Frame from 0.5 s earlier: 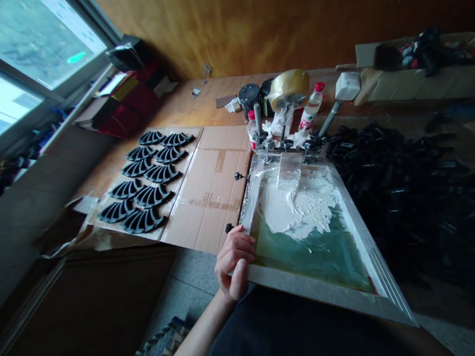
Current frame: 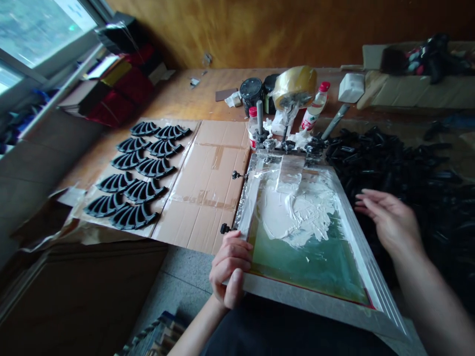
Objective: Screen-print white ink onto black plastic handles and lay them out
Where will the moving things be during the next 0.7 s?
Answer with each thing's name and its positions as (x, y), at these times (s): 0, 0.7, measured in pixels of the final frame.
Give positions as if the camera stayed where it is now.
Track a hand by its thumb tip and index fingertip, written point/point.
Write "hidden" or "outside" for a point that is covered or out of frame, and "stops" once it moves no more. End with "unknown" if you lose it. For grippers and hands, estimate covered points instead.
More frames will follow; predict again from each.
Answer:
small ink-covered squeegee: (289, 175) (286, 189)
right hand: (361, 188)/(362, 181) (285, 198)/(288, 194)

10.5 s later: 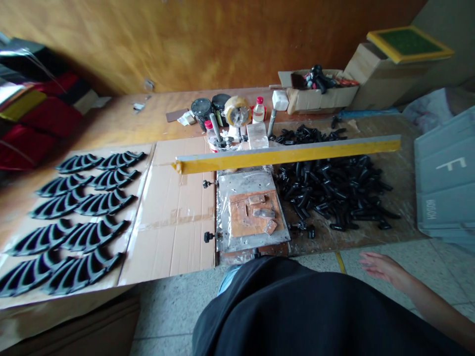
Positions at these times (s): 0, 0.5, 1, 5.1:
right hand: (363, 254)/(363, 254) (346, 228)/(346, 238) (306, 193)/(306, 191) unknown

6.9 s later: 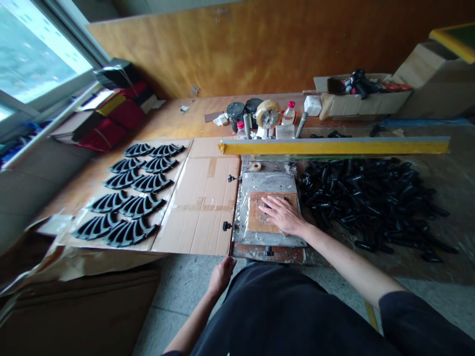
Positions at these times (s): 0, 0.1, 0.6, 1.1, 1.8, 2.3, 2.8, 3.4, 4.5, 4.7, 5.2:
aluminium screen-printing frame: (315, 146) (315, 146) (315, 146) (302, 191) (281, 209) (280, 209) (281, 209) (280, 205) (304, 179) (317, 153) (307, 149)
small ink-covered squeegee: (285, 133) (285, 133) (285, 133) (285, 133) (279, 182) (272, 193) (278, 206) (273, 206) (270, 136) stops
black plastic handle: (267, 205) (268, 205) (275, 205) (275, 205) (275, 205) (275, 205) (275, 205) (275, 205) (275, 205) (273, 205) (220, 212)
left hand: (234, 262)/(233, 270) (237, 257)/(235, 265) (228, 217)/(229, 219) (233, 181)/(248, 182) (249, 215)/(246, 209) (249, 215)/(247, 209) (249, 215)/(247, 209) (250, 216)/(248, 209) (226, 170)/(243, 170) (231, 164)/(245, 162) (231, 212)/(234, 222)
right hand: (270, 220)/(262, 210) (264, 217)/(256, 205) (279, 225)/(274, 220) unknown

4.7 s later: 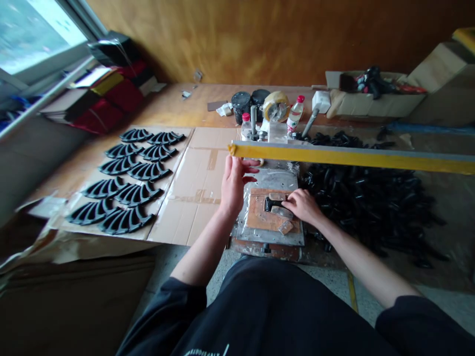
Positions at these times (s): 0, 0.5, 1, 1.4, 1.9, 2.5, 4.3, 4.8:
aluminium screen-printing frame: (330, 155) (318, 149) (318, 149) (318, 149) (292, 205) (282, 206) (324, 146) (324, 146)
small ink-covered squeegee: (278, 133) (278, 133) (278, 133) (278, 133) (278, 133) (276, 207) (277, 129) (277, 129)
black plastic handle: (275, 204) (221, 206) (218, 211) (215, 215) (212, 219) stops
black plastic handle: hidden hidden (318, 210) (277, 209) hidden hidden hidden (206, 227)
black plastic handle: hidden hidden hidden hidden hidden hidden (325, 211) (283, 204)
left hand: (237, 159)/(251, 158) (231, 208)/(233, 217) unknown
right hand: (289, 198)/(295, 199) (308, 209)/(307, 213) (317, 215)/(321, 210) (286, 209)/(273, 205) (323, 187)/(315, 186) (283, 208)/(277, 211) (317, 216)/(318, 220) (292, 207)/(285, 202)

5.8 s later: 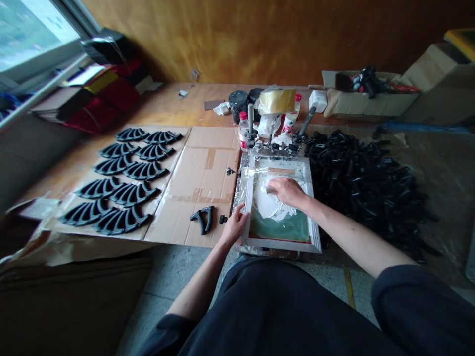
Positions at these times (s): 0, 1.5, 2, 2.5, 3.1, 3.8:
aluminium screen-printing frame: (280, 203) (325, 142) (325, 142) (325, 142) (296, 197) (280, 202)
small ink-covered squeegee: (273, 188) hidden hidden hidden (277, 156) (274, 208)
black plastic handle: hidden (272, 200) (184, 228) (198, 229) (192, 225) (192, 225)
left hand: (247, 213)/(245, 205) (259, 193)/(267, 197) (194, 225)/(198, 235) (210, 198)/(211, 205) (236, 188)/(248, 190) (248, 213)/(246, 206)
right hand: (273, 193)/(270, 192) (276, 204)/(278, 204) unknown

